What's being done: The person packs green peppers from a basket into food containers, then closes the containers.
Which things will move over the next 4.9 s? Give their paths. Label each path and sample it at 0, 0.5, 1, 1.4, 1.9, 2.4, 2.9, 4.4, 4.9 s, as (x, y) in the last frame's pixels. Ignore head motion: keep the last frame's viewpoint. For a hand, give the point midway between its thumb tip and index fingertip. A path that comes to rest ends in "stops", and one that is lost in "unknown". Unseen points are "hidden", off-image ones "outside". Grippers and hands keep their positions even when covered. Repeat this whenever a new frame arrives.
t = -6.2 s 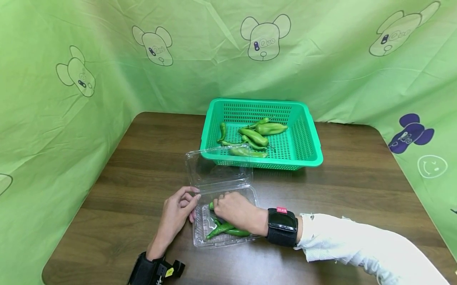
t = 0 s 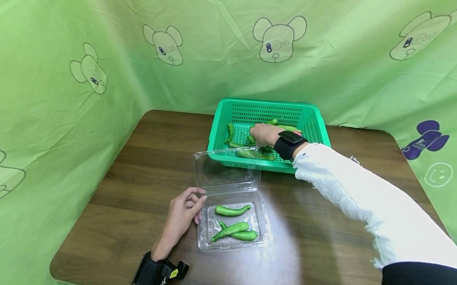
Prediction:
green pepper with thin stem: (256, 141) (259, 139) (263, 134) (268, 132) (273, 130) (282, 127) (289, 136) (260, 179) (239, 198)
right hand: (263, 142) (268, 142) (273, 137) (278, 136) (280, 132) (290, 131) (296, 139) (270, 186) (249, 203)

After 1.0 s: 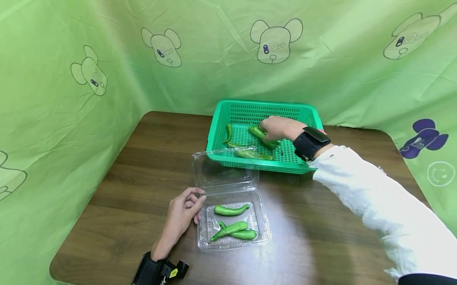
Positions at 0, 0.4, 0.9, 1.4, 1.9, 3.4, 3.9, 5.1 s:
green pepper with thin stem: (261, 135) (267, 133) (272, 130) (280, 127) (287, 136) (260, 179) (239, 198) (232, 215)
right hand: (272, 137) (276, 136) (279, 132) (288, 131) (294, 139) (269, 186) (249, 202) (243, 216)

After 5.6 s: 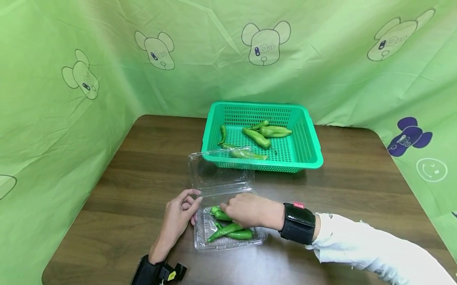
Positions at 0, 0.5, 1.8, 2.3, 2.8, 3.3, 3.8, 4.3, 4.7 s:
right hand: (236, 218) (232, 219) (233, 218) (236, 212) (245, 187) (251, 154) (259, 122) (268, 114) (267, 112)

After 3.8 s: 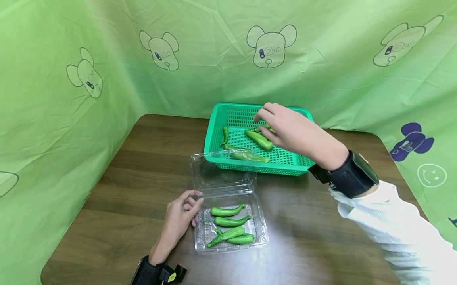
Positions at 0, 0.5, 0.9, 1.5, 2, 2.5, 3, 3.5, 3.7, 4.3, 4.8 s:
right hand: (263, 125) (272, 116) (271, 115) (271, 115) (270, 116) (269, 119) (270, 119) (270, 122) (270, 123) (271, 127) (271, 127)

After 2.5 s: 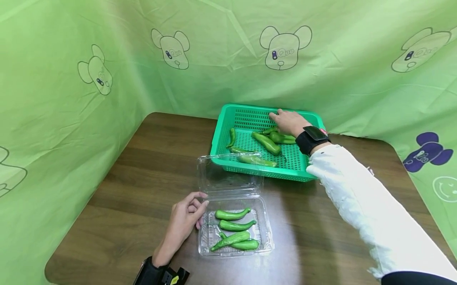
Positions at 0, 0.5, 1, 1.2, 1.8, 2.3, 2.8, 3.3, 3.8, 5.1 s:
long slender green pepper: (270, 131) (270, 131) (270, 131) (270, 131) (267, 131) (268, 131) (269, 130) (270, 129) (273, 127) (288, 129)
right hand: (279, 122) (279, 122) (279, 125) (279, 126) (280, 130) (280, 130) (283, 128) (285, 128) (291, 126) (308, 130)

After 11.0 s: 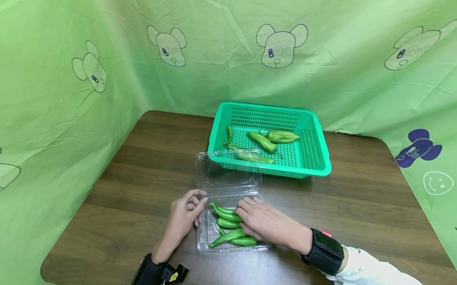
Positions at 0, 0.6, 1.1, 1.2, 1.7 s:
right hand: (242, 224) (242, 220) (254, 189) (260, 176) (279, 140)

